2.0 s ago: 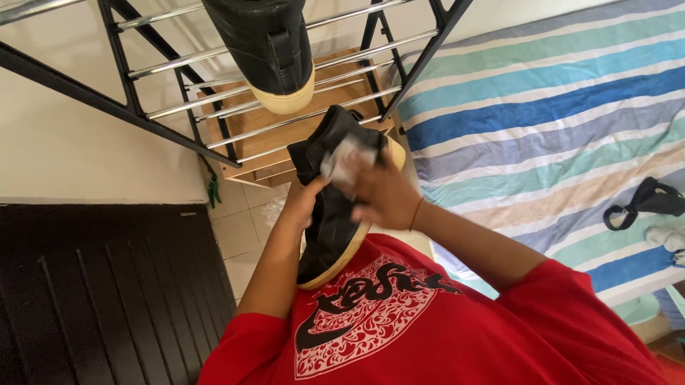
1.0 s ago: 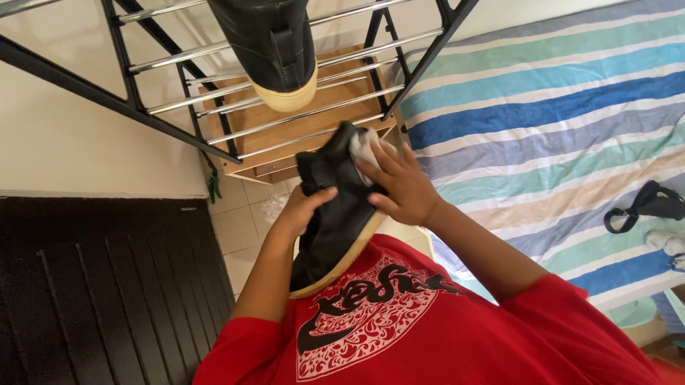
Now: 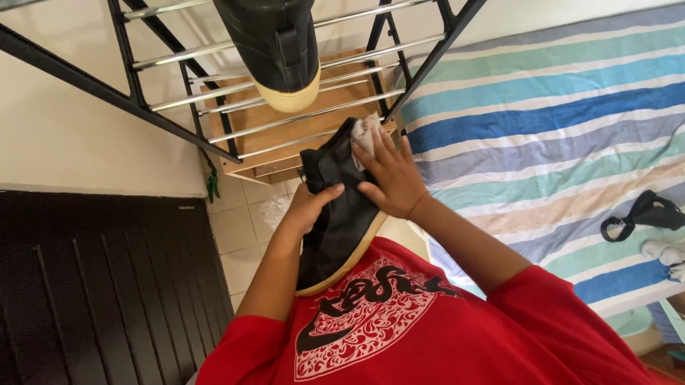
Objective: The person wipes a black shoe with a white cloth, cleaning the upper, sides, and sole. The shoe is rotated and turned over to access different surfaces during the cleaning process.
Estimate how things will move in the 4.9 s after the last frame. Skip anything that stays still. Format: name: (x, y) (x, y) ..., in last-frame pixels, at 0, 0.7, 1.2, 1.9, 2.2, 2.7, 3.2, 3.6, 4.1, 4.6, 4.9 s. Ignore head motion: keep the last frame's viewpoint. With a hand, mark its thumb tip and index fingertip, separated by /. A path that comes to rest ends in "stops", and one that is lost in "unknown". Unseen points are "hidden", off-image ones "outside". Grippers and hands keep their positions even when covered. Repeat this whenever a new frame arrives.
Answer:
black high-top shoe: (340, 209) (351, 217) (341, 215) (342, 216) (347, 208) (332, 193) (337, 170) (335, 168) (333, 170) (329, 163) (335, 176)
white cloth: (365, 136) (320, 153) (343, 151) (336, 155) (365, 119) (347, 161) (326, 204) (369, 132) (356, 151) (344, 170) (362, 134)
left hand: (346, 187)/(337, 180) (346, 188)/(338, 178) (344, 190)/(337, 182) (317, 169)/(342, 165) (332, 181)/(338, 178) (320, 156)/(314, 158) (322, 143)/(317, 149) (328, 134)/(324, 140) (325, 131)/(319, 133) (318, 135)/(315, 138) (326, 145)/(320, 148)
right hand: (355, 188)/(351, 146) (322, 200)/(311, 167) (350, 207)/(345, 183) (343, 215)/(345, 195) (362, 158)/(352, 124) (349, 214)/(347, 186) (344, 228)/(341, 196) (370, 181)/(369, 167) (356, 202)/(338, 179) (354, 210)/(349, 174) (364, 176)/(363, 134)

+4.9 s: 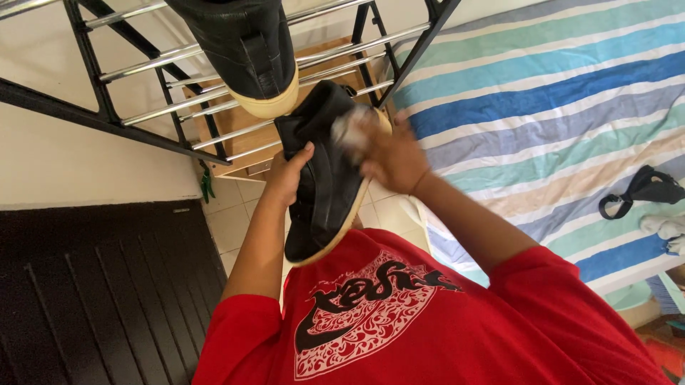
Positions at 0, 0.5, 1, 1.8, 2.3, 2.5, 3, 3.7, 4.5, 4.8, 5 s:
black high-top shoe: (327, 173) (335, 187) (335, 196) (340, 202) (342, 206) (337, 203) (337, 199) (332, 195) (328, 157) (331, 161) (326, 171)
white cloth: (352, 128) (366, 122) (319, 150) (342, 155) (347, 125) (351, 137) (359, 143) (364, 147) (334, 191) (326, 216) (347, 154)
left hand: (316, 142)/(311, 145) (327, 152)/(324, 151) (312, 159)/(320, 157) (313, 154)/(324, 158) (321, 167)/(332, 168) (324, 170)/(325, 173) (317, 166)/(322, 172) (316, 156)/(318, 156) (302, 113)/(300, 126) (301, 114)/(299, 126) (308, 121)/(308, 131)
right hand: (356, 172)/(353, 129) (360, 167)/(354, 133) (320, 210)/(312, 169) (344, 206)/(336, 168) (343, 182)/(333, 139) (355, 197)/(340, 155) (366, 199)/(351, 160) (369, 195)/(357, 157) (355, 243)/(329, 200) (352, 274)/(311, 237) (377, 212)/(347, 164)

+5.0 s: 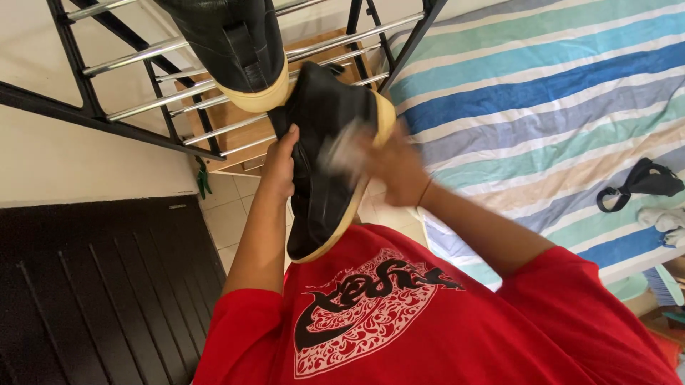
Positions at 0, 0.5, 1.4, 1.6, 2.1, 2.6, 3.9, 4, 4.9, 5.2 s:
black high-top shoe: (323, 166) (325, 172) (335, 188) (351, 198) (353, 194) (349, 200) (342, 195) (339, 187) (329, 147) (343, 154)
white cloth: (345, 149) (340, 159) (367, 137) (351, 92) (374, 101) (347, 100) (338, 163) (370, 110) (365, 143) (386, 125)
left hand: (305, 115)/(304, 125) (305, 122)/(307, 132) (317, 149)/(325, 150) (338, 159)/(337, 154) (343, 154)/(342, 148) (317, 143)/(336, 141) (309, 143)/(325, 145) (303, 138)/(324, 140) (282, 119)/(298, 126) (302, 137)/(312, 141)
right hand: (375, 208)/(345, 159) (345, 214)/(334, 180) (354, 200)/(353, 149) (341, 154)/(337, 99) (361, 164)/(356, 113) (343, 169)/(342, 122) (355, 217)/(333, 176) (363, 172)/(355, 126) (351, 203)/(350, 160) (355, 182)/(366, 124)

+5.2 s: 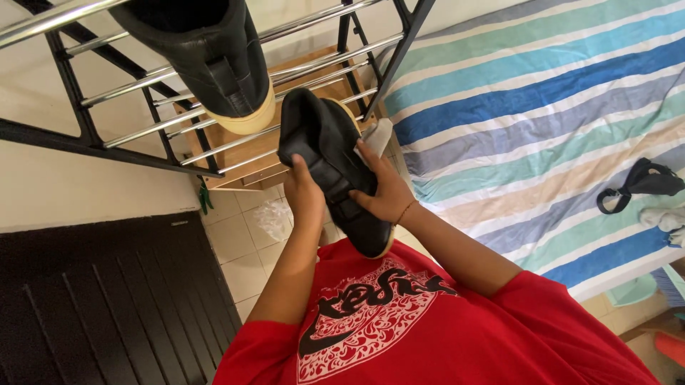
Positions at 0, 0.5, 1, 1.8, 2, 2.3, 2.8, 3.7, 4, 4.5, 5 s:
black high-top shoe: (336, 169) (353, 193) (369, 203) (368, 192) (369, 187) (370, 186) (365, 150) (356, 155) (355, 161) (350, 170) (363, 154)
white cloth: (377, 139) (367, 145) (354, 151) (344, 139) (346, 133) (358, 120) (313, 175) (343, 150) (347, 167) (366, 165) (336, 178)
left hand: (295, 154)/(306, 157) (336, 174)/(309, 180) (335, 257)/(309, 169) (341, 236)/(314, 184) (333, 224)/(320, 191) (325, 216)/(315, 201) (319, 203)/(310, 198) (307, 201)/(302, 194) (311, 204)/(306, 195) (313, 206)/(312, 198) (311, 200)/(310, 193)
right hand: (349, 196)/(357, 139) (379, 204)/(357, 160) (388, 198)/(348, 164) (388, 180)/(342, 154) (387, 176)/(343, 147) (368, 164)/(348, 143) (335, 206)/(319, 194) (366, 162)/(359, 159) (367, 159)/(362, 152) (373, 154)/(381, 144) (336, 216)/(324, 171)

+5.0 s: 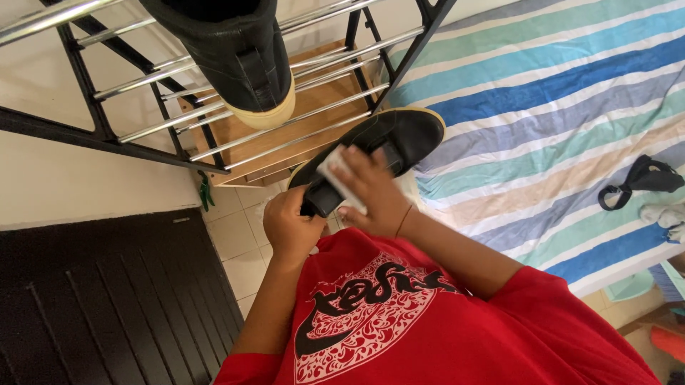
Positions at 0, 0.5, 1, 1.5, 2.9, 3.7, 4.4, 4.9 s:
black high-top shoe: (366, 150) (362, 147) (360, 151) (338, 156) (328, 180) (331, 164) stops
white cloth: (339, 173) (315, 196) (322, 184) (381, 121) (370, 143) (354, 131) (314, 180) (347, 166)
left hand: (313, 195)/(313, 188) (311, 197)/(305, 189) (305, 204)/(303, 197) (296, 205)/(294, 203) (279, 216)/(278, 223) (291, 183)/(293, 187) (315, 208)/(307, 191) (307, 193)/(303, 186)
right hand: (339, 211)/(327, 166) (329, 226)/(310, 209) (338, 206)/(319, 194) (393, 142)/(380, 131) (370, 164)/(361, 143) (351, 171)/(345, 146) (324, 241)/(307, 208) (336, 232)/(334, 179)

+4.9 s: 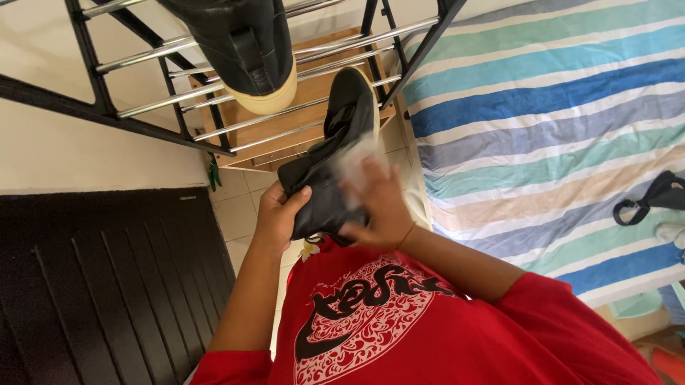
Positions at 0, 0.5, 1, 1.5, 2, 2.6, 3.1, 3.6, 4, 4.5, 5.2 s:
black high-top shoe: (334, 160) (346, 167) (357, 161) (351, 163) (338, 159) (314, 162) (316, 162) (313, 161) (315, 163) (316, 159) (324, 162)
white cloth: (354, 163) hidden hidden hidden (376, 144) (340, 174) (342, 185) (325, 172) (307, 192) (313, 181) (301, 198)
left hand: (311, 187)/(307, 180) (321, 188)/(308, 171) (330, 189)/(324, 188) (331, 194)/(316, 159) (310, 185)/(312, 179) (291, 185)/(302, 182) (291, 184)/(298, 178) (291, 185)/(297, 181) (291, 181)/(293, 184) (285, 176)/(296, 179) (287, 181)/(296, 186)
right hand: (338, 230)/(340, 176) (352, 180)/(354, 150) (349, 175)/(363, 151) (350, 182)/(365, 156) (368, 150)/(367, 143) (333, 224)/(329, 176) (338, 209)/(351, 164) (329, 207)/(319, 193) (318, 196)/(313, 192) (317, 232)/(302, 189) (315, 253)/(289, 218)

